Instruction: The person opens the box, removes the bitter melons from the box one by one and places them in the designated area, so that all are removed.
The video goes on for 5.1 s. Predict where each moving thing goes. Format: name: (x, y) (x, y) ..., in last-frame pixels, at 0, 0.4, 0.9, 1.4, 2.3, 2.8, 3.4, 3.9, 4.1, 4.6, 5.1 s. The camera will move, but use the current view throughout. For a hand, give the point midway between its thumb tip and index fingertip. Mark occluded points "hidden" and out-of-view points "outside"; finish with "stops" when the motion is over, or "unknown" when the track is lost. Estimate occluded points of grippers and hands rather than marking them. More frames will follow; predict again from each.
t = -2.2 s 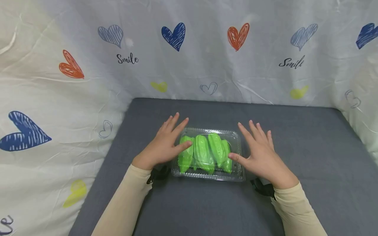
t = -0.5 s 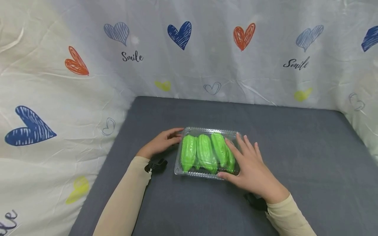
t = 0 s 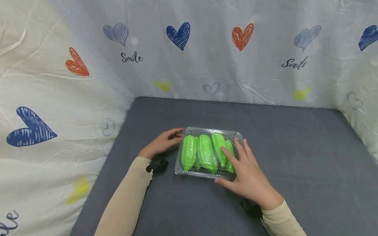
right hand: (217, 164) (217, 163) (219, 164) (222, 164) (228, 164) (230, 167) (230, 167) (234, 164) (235, 161) (240, 155) (244, 151)

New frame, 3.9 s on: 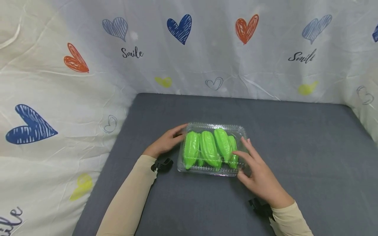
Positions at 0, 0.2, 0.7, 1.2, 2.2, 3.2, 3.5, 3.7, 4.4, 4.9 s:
clear plastic clamshell box: (214, 149) (214, 149) (214, 149) (214, 148) (215, 148) (215, 145) (215, 143) (216, 142) (215, 138) (214, 135)
right hand: (237, 161) (238, 159) (243, 153) (247, 149) (254, 136) (255, 123) (255, 119) (255, 116) (251, 107) (247, 106)

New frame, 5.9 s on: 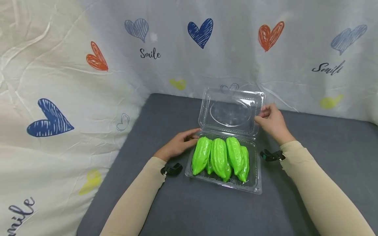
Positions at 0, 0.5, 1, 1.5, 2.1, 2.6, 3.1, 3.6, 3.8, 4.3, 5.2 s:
right hand: (259, 115) (255, 117) (253, 120) (252, 121) (253, 120) (254, 120) (256, 127) (259, 131) (260, 132) (264, 132) (255, 132)

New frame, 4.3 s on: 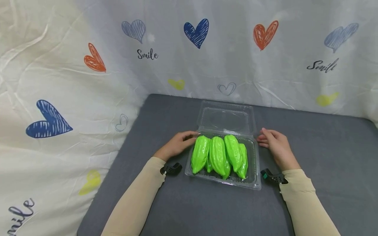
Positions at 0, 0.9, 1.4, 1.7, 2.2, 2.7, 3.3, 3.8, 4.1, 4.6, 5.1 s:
green bitter melon: (233, 152) (233, 152) (233, 152) (233, 152) (234, 152) (234, 152) (236, 150) (241, 145) (247, 142) (258, 136) (265, 130)
right hand: (261, 130) (252, 130) (239, 139) (234, 144) (231, 145) (231, 145) (235, 144) (241, 139) (248, 136) (259, 129) (268, 123)

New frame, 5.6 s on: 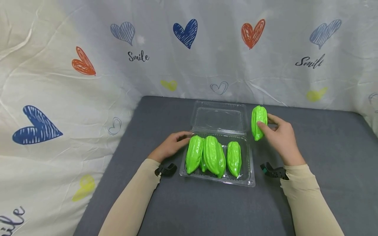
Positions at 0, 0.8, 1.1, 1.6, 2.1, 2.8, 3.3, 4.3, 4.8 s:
right hand: (262, 117) (261, 121) (261, 123) (261, 123) (262, 124) (264, 123) (267, 121) (255, 119) (247, 122)

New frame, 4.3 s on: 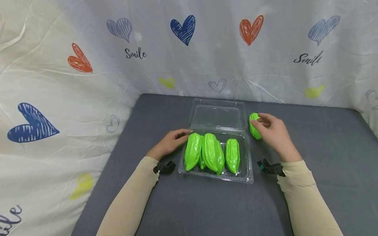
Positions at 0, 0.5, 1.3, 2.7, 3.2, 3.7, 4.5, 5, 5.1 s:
green bitter melon: (210, 151) (210, 151) (210, 151) (210, 151) (210, 151) (210, 150) (212, 149) (216, 145) (216, 144)
right hand: (254, 116) (246, 119) (231, 127) (212, 143) (211, 144) (211, 143) (214, 142) (218, 137) (219, 137)

